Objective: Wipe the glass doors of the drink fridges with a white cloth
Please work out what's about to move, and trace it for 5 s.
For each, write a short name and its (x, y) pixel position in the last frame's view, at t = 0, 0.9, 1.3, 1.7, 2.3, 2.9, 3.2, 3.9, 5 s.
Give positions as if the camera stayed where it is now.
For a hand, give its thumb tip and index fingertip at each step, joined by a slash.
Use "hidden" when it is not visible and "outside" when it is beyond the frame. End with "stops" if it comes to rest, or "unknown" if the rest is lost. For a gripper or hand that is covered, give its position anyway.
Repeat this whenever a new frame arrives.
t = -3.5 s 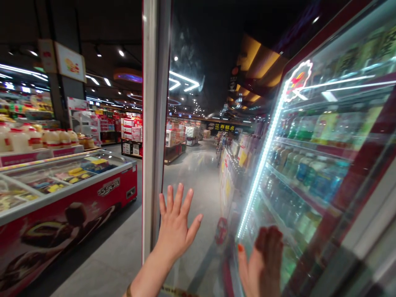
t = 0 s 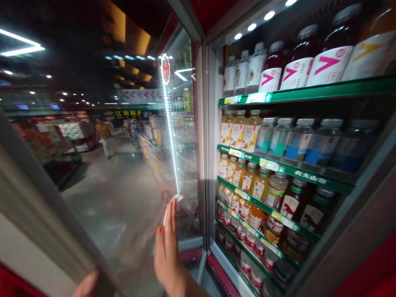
white cloth: (175, 201) (265, 173) (332, 152) (340, 154) (284, 166) (354, 166) (290, 169) (274, 145) (210, 148)
red-framed glass fridge door: hidden (262, 173) (252, 162) (247, 158) stops

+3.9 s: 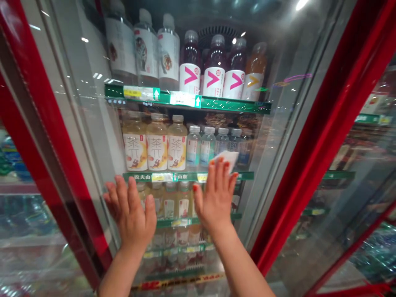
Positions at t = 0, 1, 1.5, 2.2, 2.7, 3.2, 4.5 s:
white cloth: (225, 163) (113, 194) (142, 191) (268, 191) (273, 188) (263, 186) (179, 198)
left hand: (150, 197)/(130, 181) (115, 248)/(82, 225) (131, 229)/(108, 209) (189, 197)/(187, 179) (194, 194)/(193, 174) (177, 202)/(177, 185) (155, 227)/(133, 204)
right hand: (198, 190)/(213, 170) (118, 221)/(107, 201) (141, 213)/(134, 192) (232, 204)/(253, 191) (231, 205)/(256, 190) (224, 201)/(247, 188) (169, 220)/(163, 203)

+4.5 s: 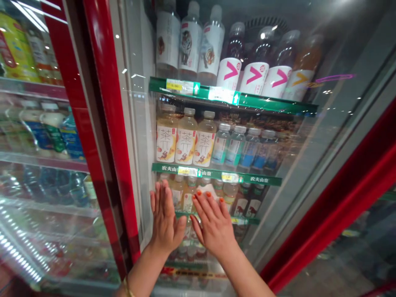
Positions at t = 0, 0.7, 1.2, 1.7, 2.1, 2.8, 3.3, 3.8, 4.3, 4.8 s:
white cloth: (206, 194) (203, 171) (205, 172) (170, 190) (193, 195) (201, 157) (226, 164) (237, 173) (264, 187) (282, 201)
left hand: (183, 218)/(167, 194) (154, 230)/(137, 204) (156, 233)/(143, 204) (186, 204)/(177, 183) (196, 204)/(204, 193) (222, 183)/(214, 162) (242, 189)/(232, 159) (255, 203)/(243, 164) (261, 208)/(278, 187) (267, 212)/(290, 204)
right hand: (194, 214)/(192, 196) (175, 195)/(182, 172) (183, 198)/(184, 178) (213, 213)/(209, 193) (274, 205)/(295, 193) (264, 205)/(282, 189) (268, 207)/(290, 195) (270, 209)/(292, 199) (284, 217)/(308, 203) (282, 222)/(305, 207)

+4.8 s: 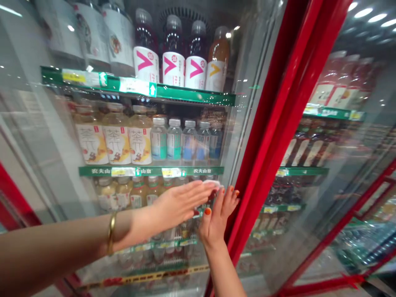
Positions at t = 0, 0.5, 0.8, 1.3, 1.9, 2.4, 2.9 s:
white cloth: (208, 188) (186, 185) (146, 135) (130, 148) (110, 182) (96, 203) (69, 214)
left hand: (194, 201)/(213, 190) (176, 198)/(198, 193) (174, 166)/(155, 124) (153, 160)/(122, 121) (116, 188)/(96, 166) (114, 201)/(84, 186) (102, 198)/(47, 187)
right hand: (207, 208)/(220, 191) (192, 205)/(209, 194) (195, 206)/(211, 196) (194, 205)/(204, 193) (180, 194)/(182, 183) (179, 196)/(182, 184) (179, 198)/(184, 184)

